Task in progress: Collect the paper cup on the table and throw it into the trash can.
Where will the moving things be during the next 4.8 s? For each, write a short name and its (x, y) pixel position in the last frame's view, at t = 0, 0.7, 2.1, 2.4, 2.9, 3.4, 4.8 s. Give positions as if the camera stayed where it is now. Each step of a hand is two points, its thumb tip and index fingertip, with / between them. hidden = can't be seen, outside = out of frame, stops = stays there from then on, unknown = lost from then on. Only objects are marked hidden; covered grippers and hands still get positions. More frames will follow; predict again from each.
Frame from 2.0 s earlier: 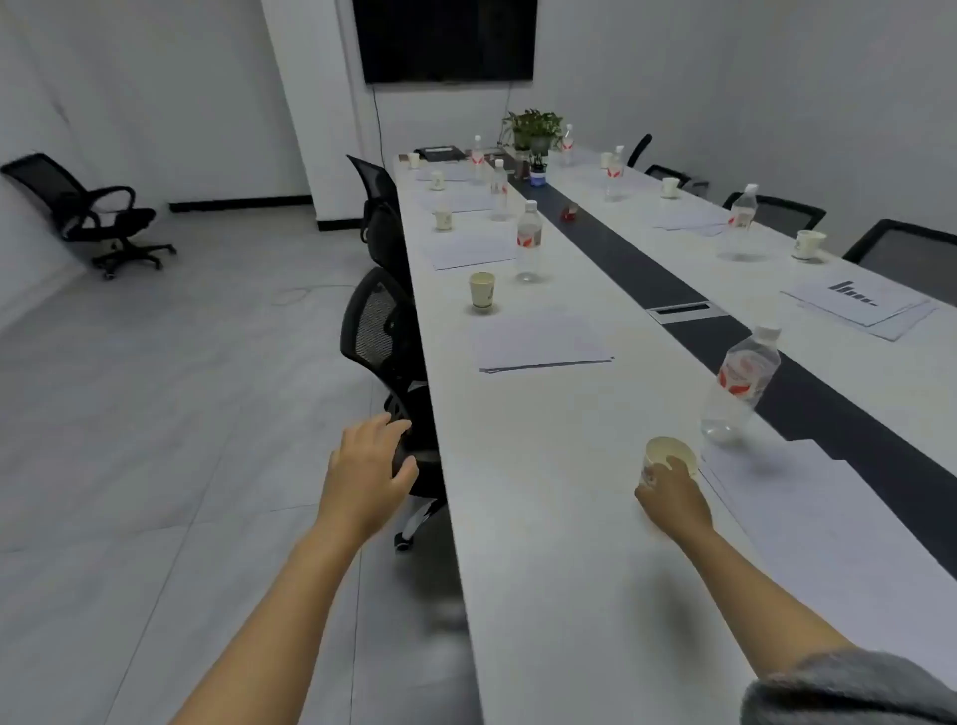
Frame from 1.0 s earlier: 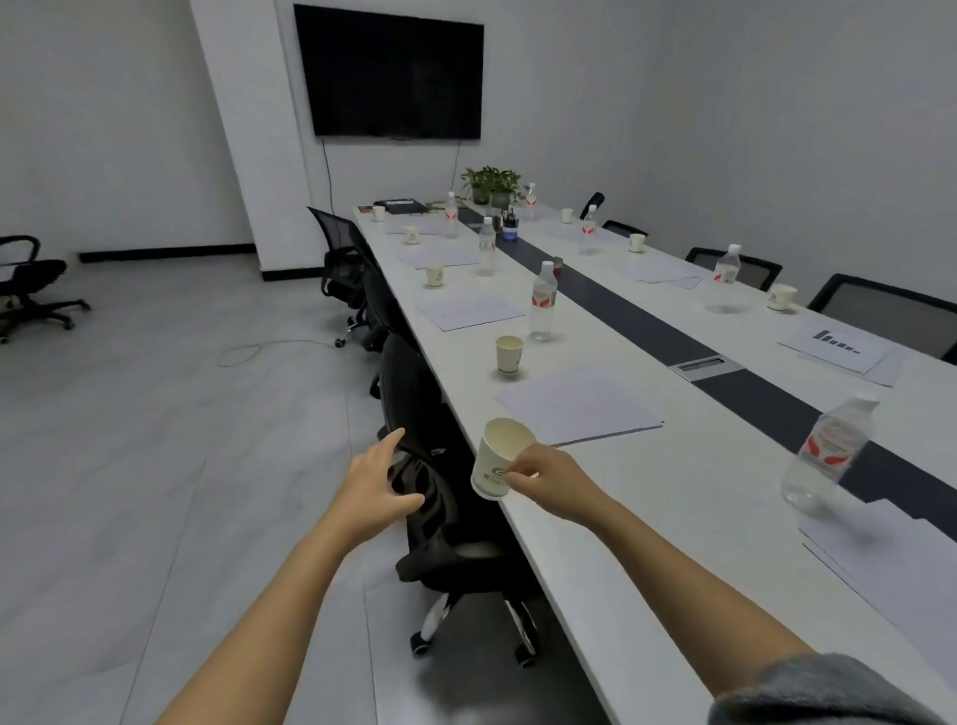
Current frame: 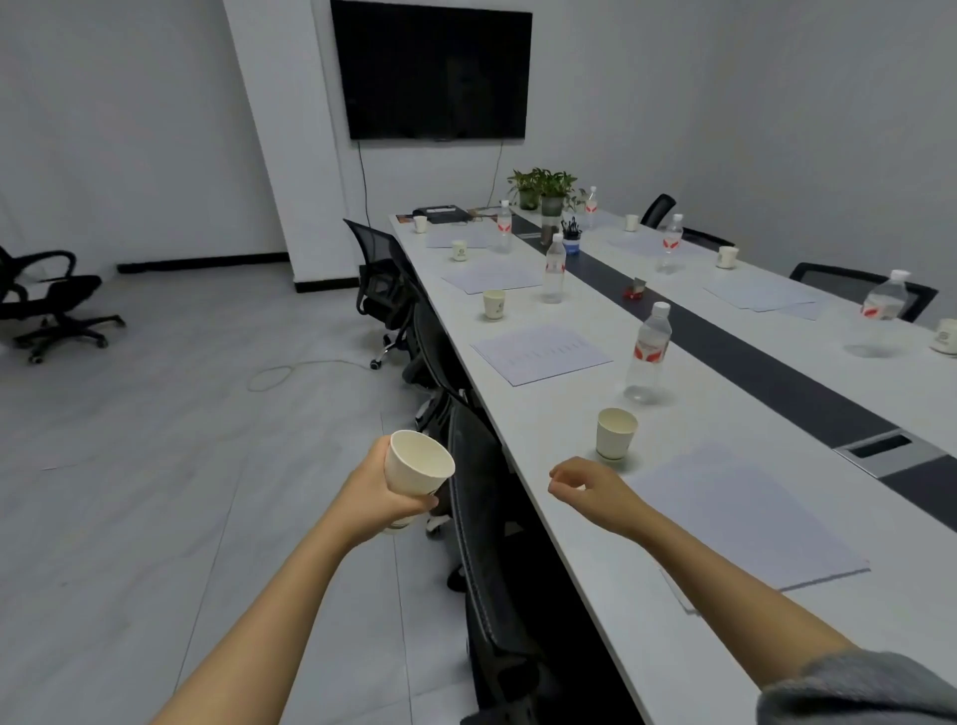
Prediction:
paper cup: (414, 475) (394, 369) (486, 348) (477, 329) (431, 296) (379, 287) (404, 267)
paper cup: (615, 433) (615, 433) (602, 409) (549, 318) (453, 283) (392, 285) (409, 265)
left hand: (435, 499)/(416, 445) (411, 384)/(403, 350) (487, 365)/(496, 337) (480, 344)/(486, 319) (437, 312)/(438, 292) (391, 301)/(388, 276) (413, 274)/(403, 263)
right hand: (550, 484)/(550, 492) (543, 424)/(540, 433) (604, 422)/(598, 420) (552, 326)/(550, 332) (456, 281)/(461, 288) (397, 296)/(397, 295) (476, 294)/(485, 292)

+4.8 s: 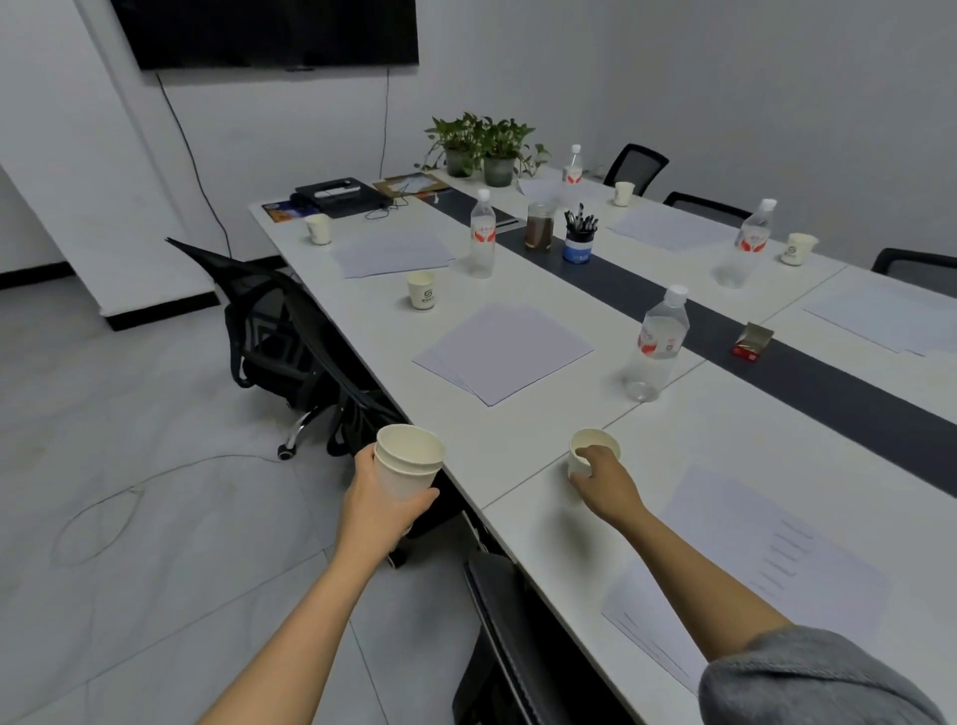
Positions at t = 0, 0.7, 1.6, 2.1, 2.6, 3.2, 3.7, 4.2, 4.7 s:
paper cup: (404, 475) (408, 410) (354, 378) (319, 377) (301, 375) (285, 331) (294, 288) (281, 275) (265, 251)
paper cup: (408, 451) (415, 394) (362, 366) (325, 367) (306, 364) (289, 320) (296, 278) (283, 267) (269, 246)
paper cup: (592, 453) (591, 444) (389, 338) (343, 348) (324, 353) (295, 312) (298, 271) (287, 262) (278, 245)
paper cup: (420, 290) (420, 290) (420, 290) (420, 290) (420, 290) (420, 290) (420, 290) (423, 286) (308, 205)
left hand: (435, 487)/(389, 445) (421, 428)/(399, 394) (366, 398)/(359, 349) (336, 398)/(330, 345) (316, 391)/(306, 345) (303, 338)/(280, 313) (313, 289)/(293, 291) (295, 276)/(279, 272) (275, 258)/(268, 247)
right hand: (574, 473)/(577, 449) (570, 458)/(578, 457) (394, 345)/(399, 352) (344, 369)/(343, 369) (337, 365)/(332, 347) (373, 322)/(370, 318) (404, 289)/(407, 285) (403, 294)/(414, 297) (311, 199)/(306, 194)

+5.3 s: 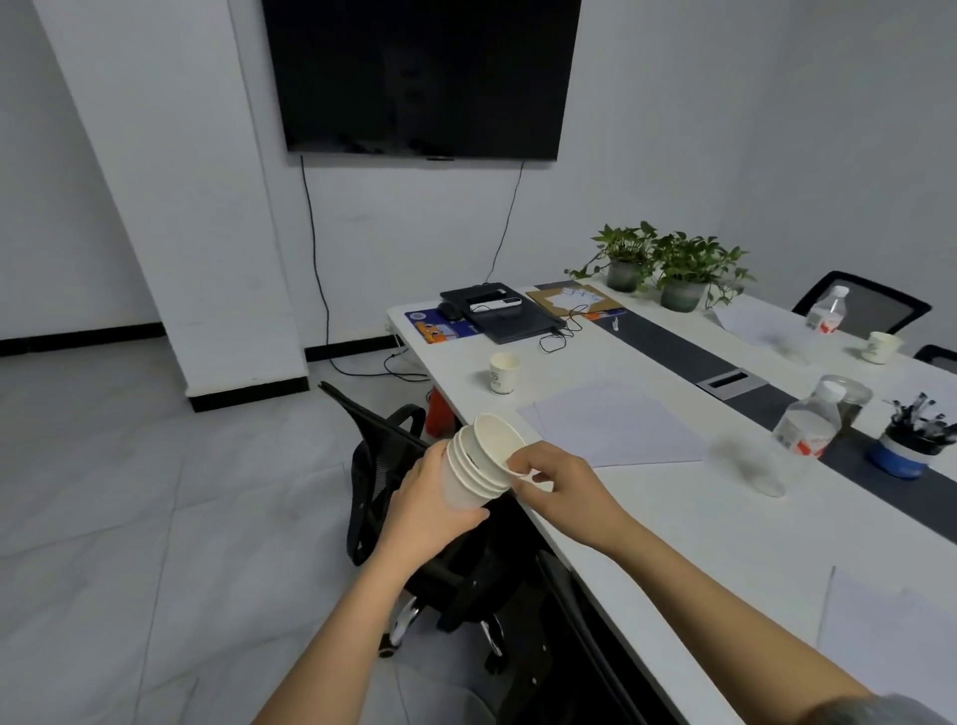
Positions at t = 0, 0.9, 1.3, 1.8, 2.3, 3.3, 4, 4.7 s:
paper cup: (464, 483) (393, 428) (403, 386) (406, 391) (399, 385) (570, 546) hidden hidden
paper cup: (471, 472) (398, 416) (401, 373) (406, 382) (404, 375) (583, 545) hidden hidden
paper cup: (478, 465) (400, 407) (401, 365) (406, 375) (408, 368) (592, 543) hidden hidden
paper cup: (490, 451) (402, 398) (400, 357) (405, 368) (414, 364) (610, 549) hidden hidden
paper cup: (504, 372) (504, 372) (504, 372) (507, 374) (462, 316) (623, 543) hidden hidden
left hand: (493, 511)/(473, 444) (412, 434)/(384, 405) (427, 382)/(398, 364) (430, 391)/(402, 374) (417, 391)/(409, 367) (573, 594)/(607, 515) unknown
right hand: (512, 478)/(502, 479) (490, 413)/(482, 410) (496, 378)/(494, 373) (499, 386)/(505, 387) (471, 312)/(474, 304) (605, 572)/(608, 548) unknown

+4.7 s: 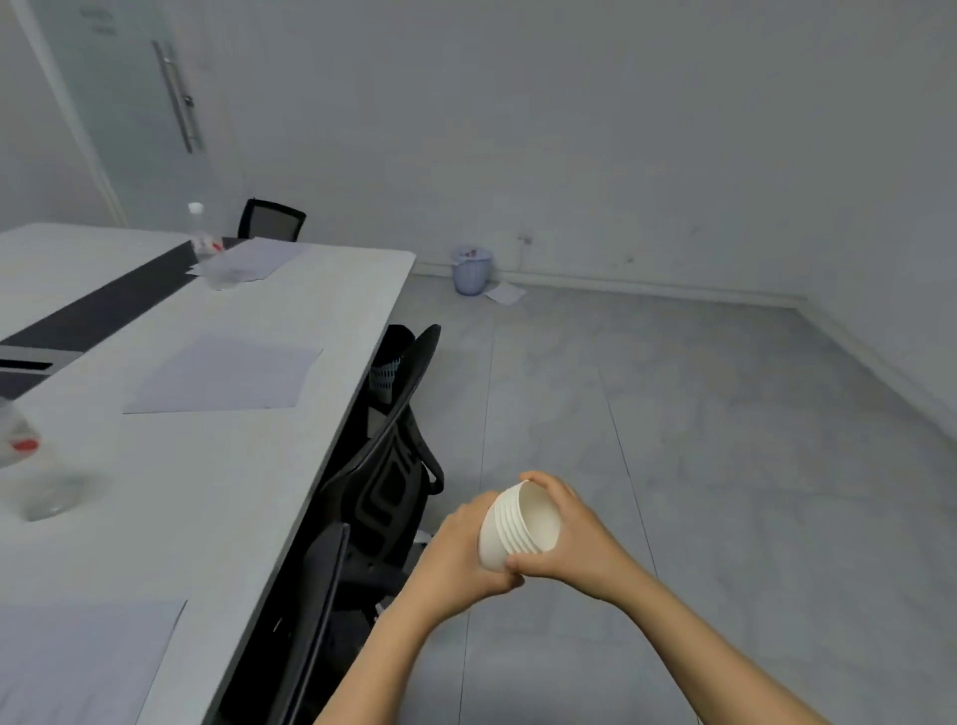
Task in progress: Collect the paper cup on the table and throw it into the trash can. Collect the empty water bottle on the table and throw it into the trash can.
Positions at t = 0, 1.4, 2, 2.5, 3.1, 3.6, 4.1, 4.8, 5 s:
paper cup: (501, 538) (520, 244) (472, 241) (418, 243) hidden hidden hidden hidden hidden
paper cup: (508, 531) (522, 242) (473, 238) (418, 242) hidden hidden hidden hidden hidden
paper cup: (514, 526) (525, 241) (474, 236) (418, 241) hidden hidden hidden hidden hidden
paper cup: (520, 522) (527, 239) (475, 234) (418, 240) hidden hidden hidden hidden hidden
paper cup: (532, 516) (531, 233) (477, 230) (418, 238) hidden hidden hidden hidden hidden
left hand: (525, 575)/(525, 504) (529, 253)/(523, 240) (442, 248)/(431, 248) (382, 250)/(371, 252) (366, 256)/(356, 262) (363, 249)/(353, 255) (350, 241)/(339, 245) (321, 245)/(310, 245) (320, 250)/(309, 251)
right hand: (501, 560)/(514, 471) (523, 243)/(523, 227) (475, 237)/(469, 225) (421, 243)/(409, 235) (377, 243)/(359, 239) (352, 237)/(330, 232) (320, 219)/(293, 208) (236, 212)/(211, 206) (203, 207)/(178, 202)

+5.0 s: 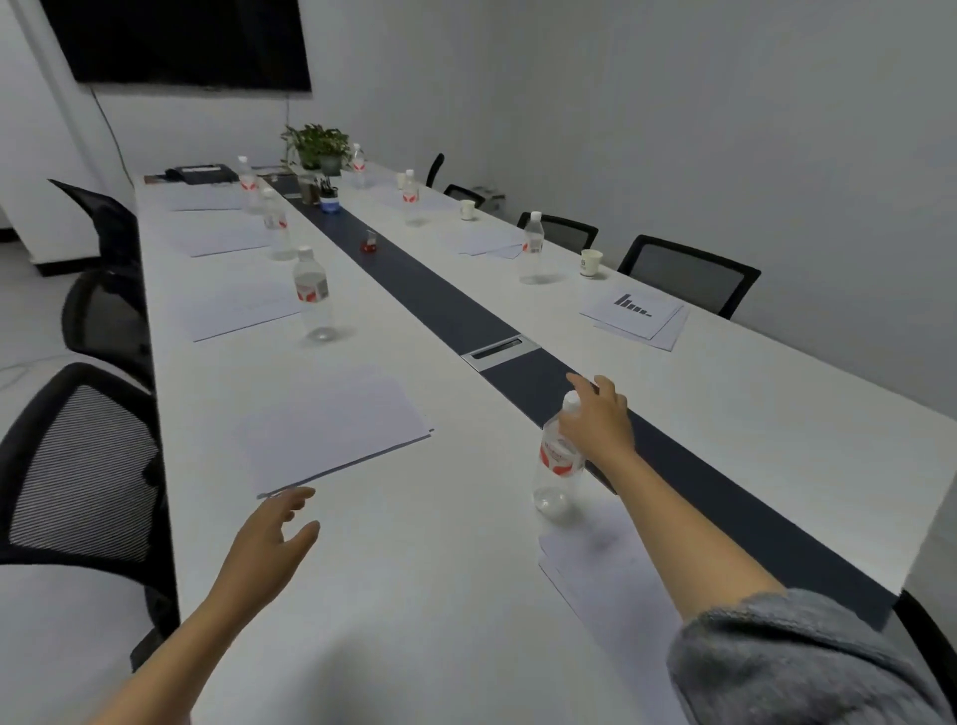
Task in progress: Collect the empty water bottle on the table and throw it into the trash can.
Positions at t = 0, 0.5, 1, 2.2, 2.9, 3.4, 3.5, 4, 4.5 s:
clear water bottle with red label: (559, 456) (523, 481) (39, 675) outside outside (43, 313) (68, 297) (149, 264) (160, 263)
left hand: (313, 523)/(314, 491) (290, 551)/(275, 500) outside outside outside outside/(5, 262) (17, 245)/(34, 251) (117, 225)/(129, 231) (136, 235)/(141, 224)
right hand: (577, 408)/(574, 373) (533, 432)/(516, 410) outside (33, 367)/(54, 370) (30, 306)/(57, 298) (122, 278)/(148, 270) (161, 265)/(186, 258) (284, 242)/(304, 231) (300, 253)/(315, 251)

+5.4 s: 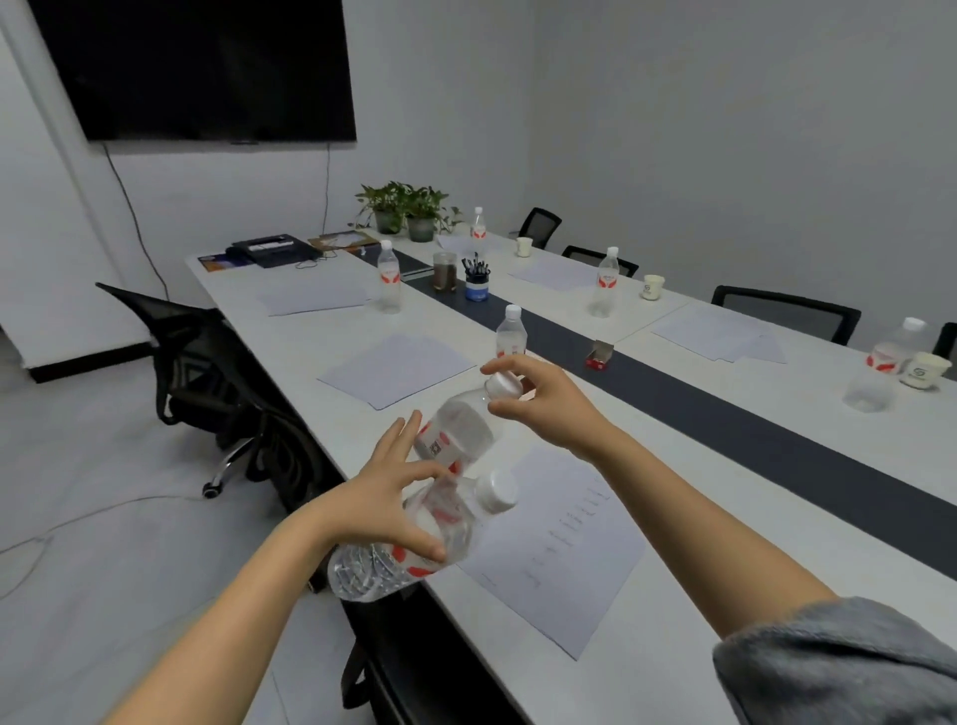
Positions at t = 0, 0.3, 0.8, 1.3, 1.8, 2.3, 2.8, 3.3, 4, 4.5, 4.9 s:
clear water bottle with red label: (420, 538) (299, 514) (124, 489) (151, 415) (283, 332) (299, 317) (226, 267) (251, 261) (283, 253) (269, 253) (244, 238)
clear water bottle with red label: (461, 431) (354, 406) (184, 390) (183, 359) (271, 305) (292, 298) (233, 252) (259, 252) (276, 246) (271, 243) (274, 228)
clear water bottle with red label: (510, 338) (510, 338) (510, 338) (510, 338) (502, 357) (515, 366) (412, 312) (394, 310) (389, 304) (375, 303) (348, 303)
clear water bottle with red label: (389, 277) (389, 277) (389, 277) (389, 277) (389, 277) (389, 277) (389, 277) (389, 277) (385, 272) (371, 275) (342, 266)
left hand: (440, 559)/(463, 487) (321, 542)/(351, 474) (144, 512)/(173, 437) (167, 414)/(179, 363) (279, 307)/(292, 309) (293, 294)/(307, 297) (212, 243)/(245, 253) (242, 239)/(267, 251) (280, 237)/(290, 243) (267, 237)/(278, 241) (229, 216)/(273, 231)
right hand: (487, 399)/(477, 369) (355, 377)/(346, 349) (151, 364)/(154, 334) (319, 323)/(333, 329) (483, 303)/(500, 301) (500, 316)/(508, 314) (390, 258)/(396, 260) (374, 253)/(377, 255) (380, 247)/(386, 237) (361, 249)/(372, 247) (326, 235)/(345, 235)

